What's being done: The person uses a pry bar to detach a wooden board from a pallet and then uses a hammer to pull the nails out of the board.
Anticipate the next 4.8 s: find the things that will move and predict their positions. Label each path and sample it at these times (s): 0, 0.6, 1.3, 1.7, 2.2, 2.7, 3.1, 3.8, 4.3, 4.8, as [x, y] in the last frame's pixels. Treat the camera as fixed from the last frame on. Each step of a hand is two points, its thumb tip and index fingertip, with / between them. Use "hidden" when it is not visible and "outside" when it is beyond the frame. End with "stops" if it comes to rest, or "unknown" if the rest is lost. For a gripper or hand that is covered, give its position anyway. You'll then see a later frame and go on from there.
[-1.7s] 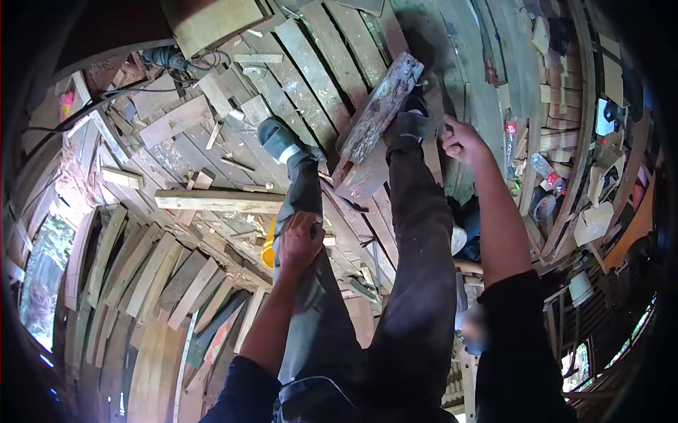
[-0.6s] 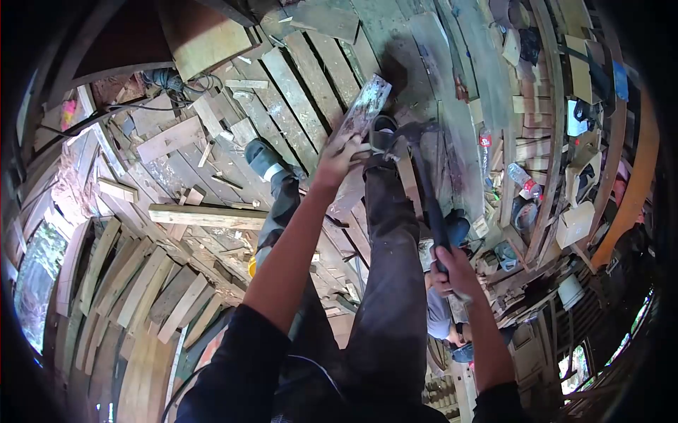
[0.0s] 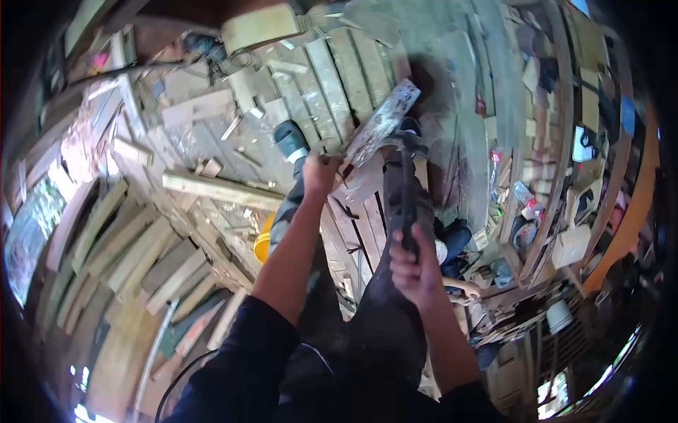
claw hammer with black grip: [408, 190] [345, 164] [451, 149] [496, 140] [489, 154] [448, 127] [445, 106] [440, 122] [440, 120] [431, 119]
weathered board with peeling white paint: [377, 127] [377, 127] [377, 127] [377, 127] [377, 127] [380, 125] [383, 118] [355, 100] stops
thin rusty nail: [342, 179] [245, 297] hidden hidden hidden hidden hidden hidden hidden hidden
left hand: [336, 158]/[332, 143] [239, 297]/[230, 298] [304, 195]/[302, 173] [410, 258]/[413, 242] [366, 143]/[368, 131] [352, 172]/[354, 162] [354, 158]/[354, 140] [334, 142]/[322, 117] [332, 138]/[322, 112] [361, 95]/[353, 83]
right hand: [416, 227]/[401, 239] [377, 181]/[365, 203] [438, 220]/[419, 210] [493, 150]/[488, 158] [478, 171]/[480, 173] [445, 145]/[449, 143] [441, 118]/[443, 119] [436, 135]/[437, 132] [437, 125]/[442, 116] [432, 125]/[435, 117]

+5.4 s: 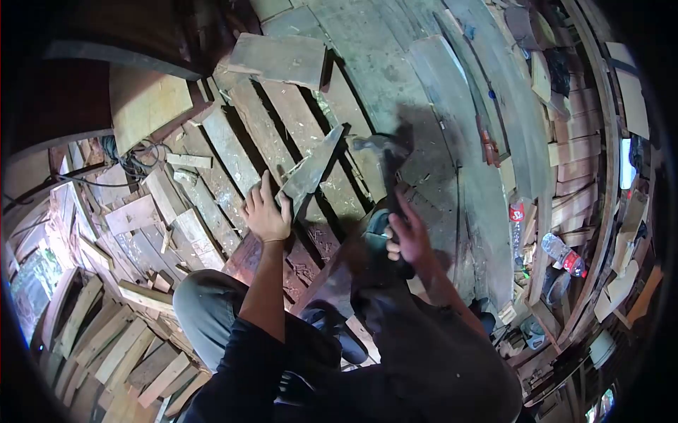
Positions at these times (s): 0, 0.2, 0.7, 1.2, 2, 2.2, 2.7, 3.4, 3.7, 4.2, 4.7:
claw hammer with black grip: [393, 201] [411, 200] [387, 191] [386, 184] [427, 170] [415, 163] [422, 158] [365, 160] [415, 145] [422, 130] [413, 140]
weathered board with peeling white paint: [295, 197] [291, 195] [292, 192] [289, 193] [285, 191] [285, 190] [284, 190] [283, 193] [283, 193] [283, 192] [279, 196]
left hand: [283, 194]/[268, 173] [282, 194]/[266, 172] [282, 194]/[267, 171] [281, 194]/[262, 170] [279, 194]/[259, 172] [279, 193]/[260, 171] [277, 193]/[259, 172] [276, 195]/[258, 172] [276, 194]/[259, 171] [274, 193]/[255, 173] [272, 194]/[253, 174]
right hand: [398, 215]/[402, 194] [406, 216]/[413, 197] [394, 209]/[400, 188] [390, 199]/[397, 177] [418, 187]/[428, 173] [406, 180]/[417, 164] [410, 175]/[422, 159] [372, 181]/[379, 157] [405, 165]/[419, 147] [414, 151]/[426, 136] [405, 159]/[414, 141]

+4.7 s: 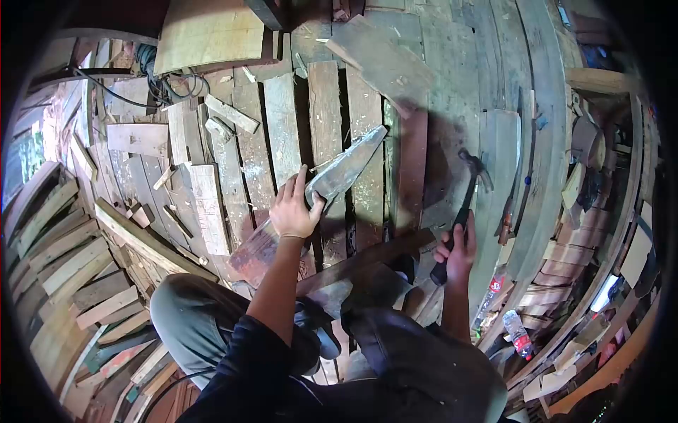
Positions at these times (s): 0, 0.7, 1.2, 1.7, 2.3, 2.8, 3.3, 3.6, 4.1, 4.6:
claw hammer with black grip: [464, 209] [414, 209] [419, 206] [446, 208] [422, 204] [432, 232] [473, 245] [410, 225] [412, 220] [448, 250]
weathered board with peeling white paint: [315, 195] [314, 193] [313, 188] [309, 188] [306, 183] [312, 192] [322, 206] [331, 199] [331, 198] [323, 206]
left hand: [315, 195]/[303, 166] [311, 189]/[299, 165] [311, 189]/[300, 164] [310, 188]/[298, 164] [306, 186]/[294, 161] [316, 191]/[308, 165] [337, 200]/[331, 174] [336, 198]/[330, 174] [335, 196]/[327, 171] [325, 200]/[308, 168]
right hand: [452, 224]/[463, 209] [416, 226]/[431, 203] [415, 221]/[427, 199] [436, 211]/[449, 196] [410, 206]/[425, 189] [432, 246]/[439, 222] [470, 253]/[478, 239] [411, 242]/[424, 220] [411, 235]/[424, 217] [443, 267]/[452, 247]

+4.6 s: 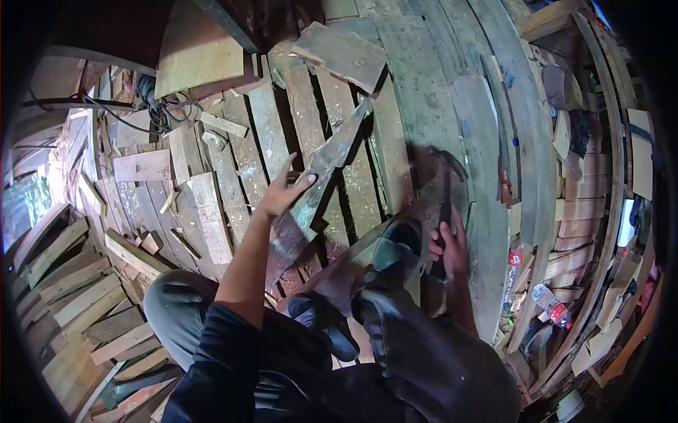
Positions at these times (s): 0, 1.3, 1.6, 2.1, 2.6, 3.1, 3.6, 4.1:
claw hammer with black grip: [445, 206] [464, 213] [487, 218] [447, 223] [456, 208] [460, 198] [461, 205] [463, 231]
weathered board with peeling white paint: [312, 188] [355, 220] [356, 224] [361, 221] [362, 219] [357, 220] [360, 224] [347, 241]
left hand: [312, 179]/[294, 157] [357, 235]/[336, 199] [355, 237]/[342, 203] [352, 241]/[342, 204] [353, 239]/[343, 201] [353, 240]/[344, 200] [338, 243]/[328, 201] [199, 399]/[199, 376]
right hand: [443, 223]/[450, 205] [461, 235]/[472, 206] [503, 247]/[495, 204] [480, 245]/[449, 216] [486, 229]/[458, 204] [490, 218]/[465, 196] [476, 220]/[495, 229] [493, 237]/[478, 252]

